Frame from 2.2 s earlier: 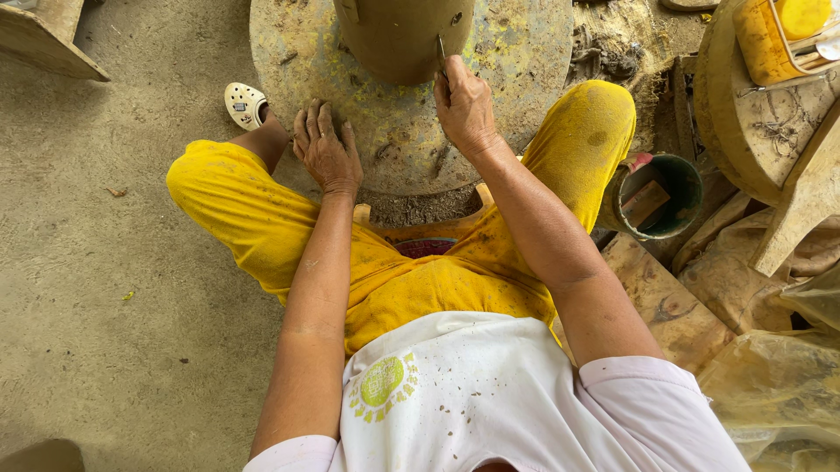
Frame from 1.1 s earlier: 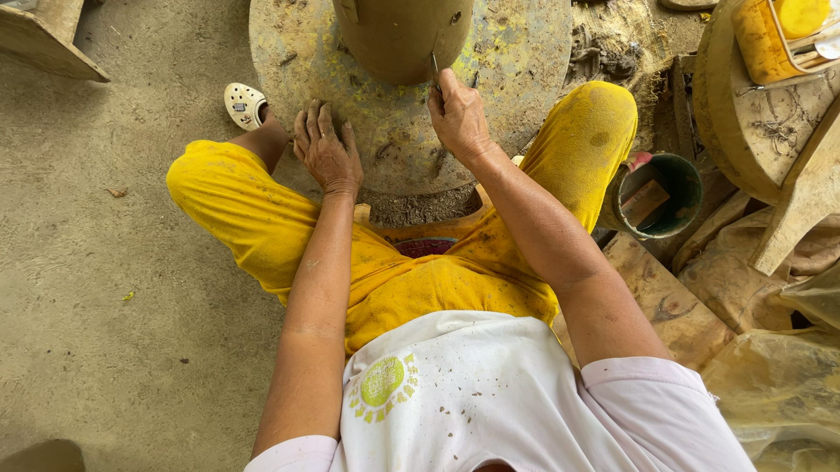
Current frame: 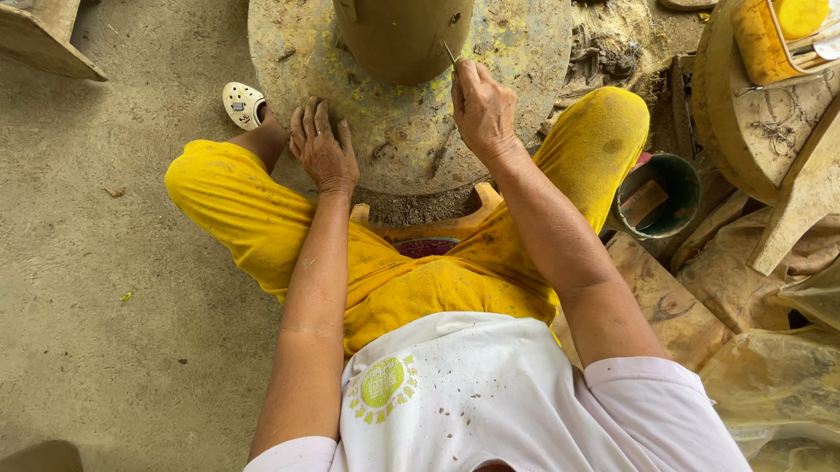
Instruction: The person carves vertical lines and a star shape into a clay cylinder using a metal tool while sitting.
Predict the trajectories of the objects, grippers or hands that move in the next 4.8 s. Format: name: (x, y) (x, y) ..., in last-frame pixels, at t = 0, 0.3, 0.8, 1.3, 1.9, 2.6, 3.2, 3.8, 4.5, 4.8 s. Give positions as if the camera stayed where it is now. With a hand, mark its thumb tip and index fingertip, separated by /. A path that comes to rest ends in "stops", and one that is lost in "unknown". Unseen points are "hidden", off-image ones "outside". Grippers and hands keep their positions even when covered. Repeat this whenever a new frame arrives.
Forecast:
right hand: (457, 71)/(461, 75) (455, 70)/(458, 66) (454, 68)/(456, 58) (454, 68)/(457, 62) (458, 74)/(460, 69) (460, 76)/(463, 75) (465, 76)/(471, 85) (457, 68)/(452, 78) (459, 57)/(453, 69) (459, 55)/(452, 66)

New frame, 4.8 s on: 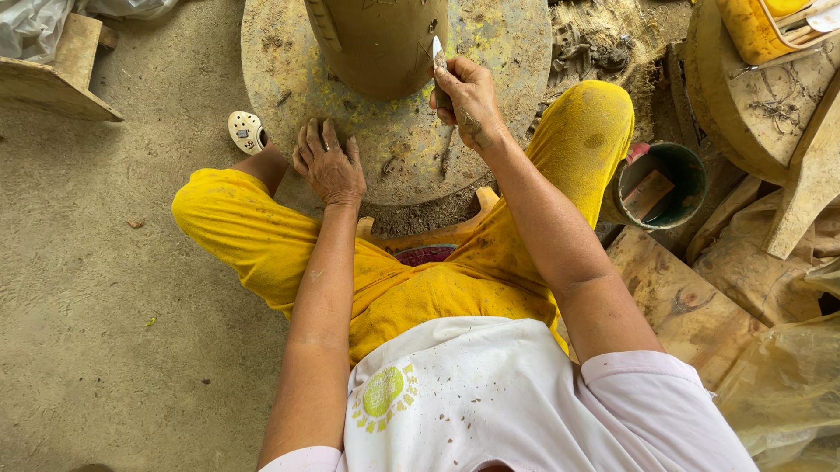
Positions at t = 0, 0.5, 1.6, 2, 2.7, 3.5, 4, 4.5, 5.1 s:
small metal carving knife: (440, 62) (440, 59) (434, 64) (431, 68) (421, 79) (422, 79) (443, 57) stops
left hand: (350, 137)/(326, 119) (366, 140)/(346, 119) (387, 144)/(370, 120) (391, 145)/(372, 121) (394, 146)/(374, 122) (395, 145)/(377, 120) (383, 145)/(365, 122) stops
right hand: (438, 67)/(432, 77) (439, 64)/(431, 73) (431, 69)/(426, 80) (427, 74)/(422, 84) (416, 85)/(417, 101) (417, 86)/(421, 102) (440, 70)/(440, 80) (440, 67)/(437, 72) (438, 65)/(435, 73)

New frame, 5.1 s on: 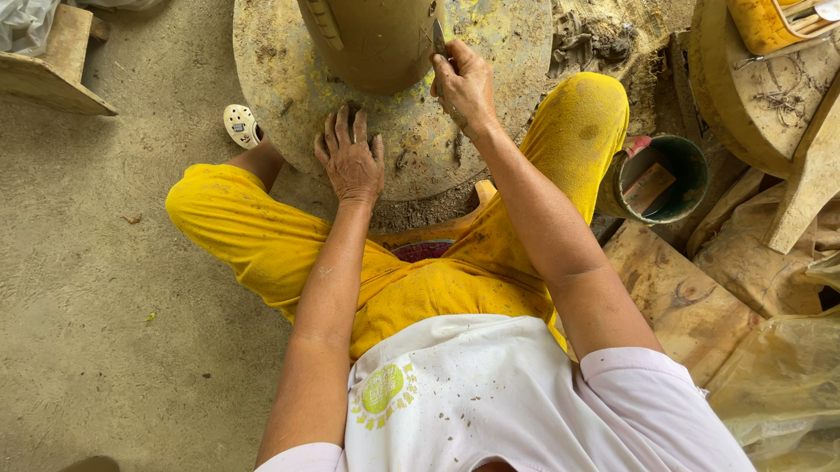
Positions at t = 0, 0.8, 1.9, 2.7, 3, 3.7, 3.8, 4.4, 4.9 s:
small metal carving knife: (440, 42) (434, 53) (426, 69) (406, 87) (402, 81) (404, 76) stops
left hand: (377, 135)/(360, 113) (383, 138)/(364, 114) (382, 139)/(364, 115) (372, 132)/(344, 110) stops
right hand: (437, 56)/(434, 64) (432, 69)/(430, 76) (426, 85)/(425, 93) (409, 103)/(416, 93) (410, 96)/(409, 84) (410, 90)/(415, 73) stops

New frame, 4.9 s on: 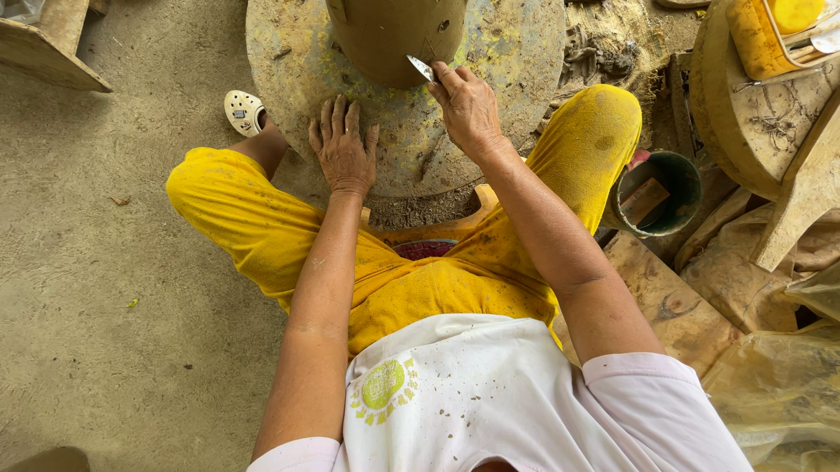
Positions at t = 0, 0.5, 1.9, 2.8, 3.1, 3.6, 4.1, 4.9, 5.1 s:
small metal carving knife: (425, 71) (430, 73) (446, 75) (449, 92) (473, 71) (476, 70) (467, 75) stops
left hand: (375, 123)/(353, 103) (372, 123)/(353, 102) (369, 124)/(351, 103) (372, 123)/(351, 102) (373, 123)/(353, 103) (369, 133)/(361, 132) (367, 131)/(364, 128) (378, 130)/(365, 118) (376, 129)/(363, 118)
right hand: (430, 85)/(435, 68) (437, 86)/(438, 71) (453, 88)/(454, 76) (464, 104)/(452, 108) (478, 80)/(472, 82) (484, 82)/(477, 77) (474, 88)/(469, 82) (472, 80)/(464, 87) (468, 77)/(462, 87)

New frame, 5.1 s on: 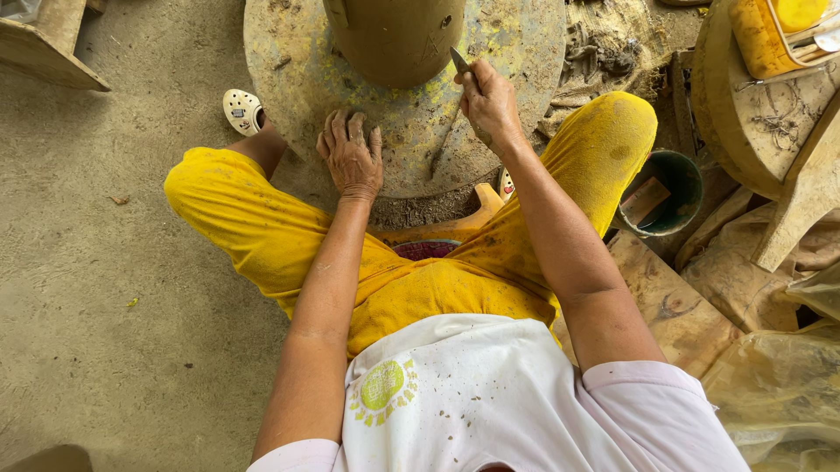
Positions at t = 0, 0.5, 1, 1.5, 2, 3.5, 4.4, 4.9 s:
small metal carving knife: (462, 67) (460, 62) (453, 61) (455, 60) (455, 59) (459, 60) (454, 58) (449, 56)
left hand: (375, 126)/(361, 115) (371, 125)/(357, 111) (369, 126)/(357, 111) (369, 125)/(358, 110) (370, 126)/(358, 112) (404, 96)/(323, 46) (406, 83)/(345, 32) (406, 84)/(344, 34)
right hand: (467, 74)/(461, 84) (468, 70)/(464, 87) (462, 68)/(456, 88) (464, 66)/(459, 86) (464, 66)/(459, 86) (465, 63)/(460, 82) (458, 57)/(459, 77) (449, 57)/(448, 76)

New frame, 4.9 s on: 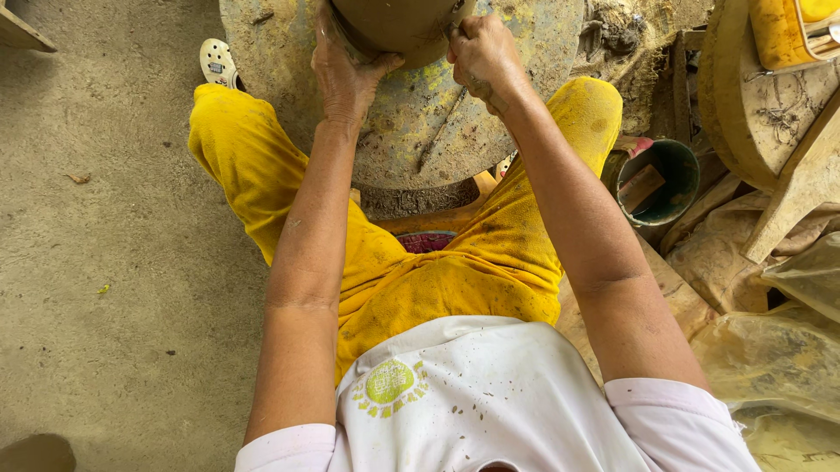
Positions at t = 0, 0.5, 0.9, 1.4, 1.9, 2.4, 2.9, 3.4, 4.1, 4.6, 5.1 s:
small metal carving knife: (454, 31) (452, 36) (463, 62) (452, 42) (450, 42) (452, 42) (451, 39) (451, 36) (451, 33) (468, 76) (447, 60)
left hand: (403, 60)/outside (418, 63)/outside (414, 62)/outside (406, 71)/(333, 17) (407, 73)/(335, 19) (409, 73)/(336, 21) (410, 74)/(336, 20) (411, 79)/(335, 23) (413, 83)/(334, 27) (410, 80)/(327, 21) (408, 61)/(337, 11)
right hand: (454, 33)/(452, 55) (455, 39)/(448, 57) (472, 75)/(478, 91) (466, 61)/(470, 59) (462, 61)/(467, 63) (460, 63)/(467, 63) (471, 63)/(469, 64) (473, 61)/(470, 48) (471, 49)/(463, 44) (476, 83)/(481, 102) (462, 67)/(450, 83)

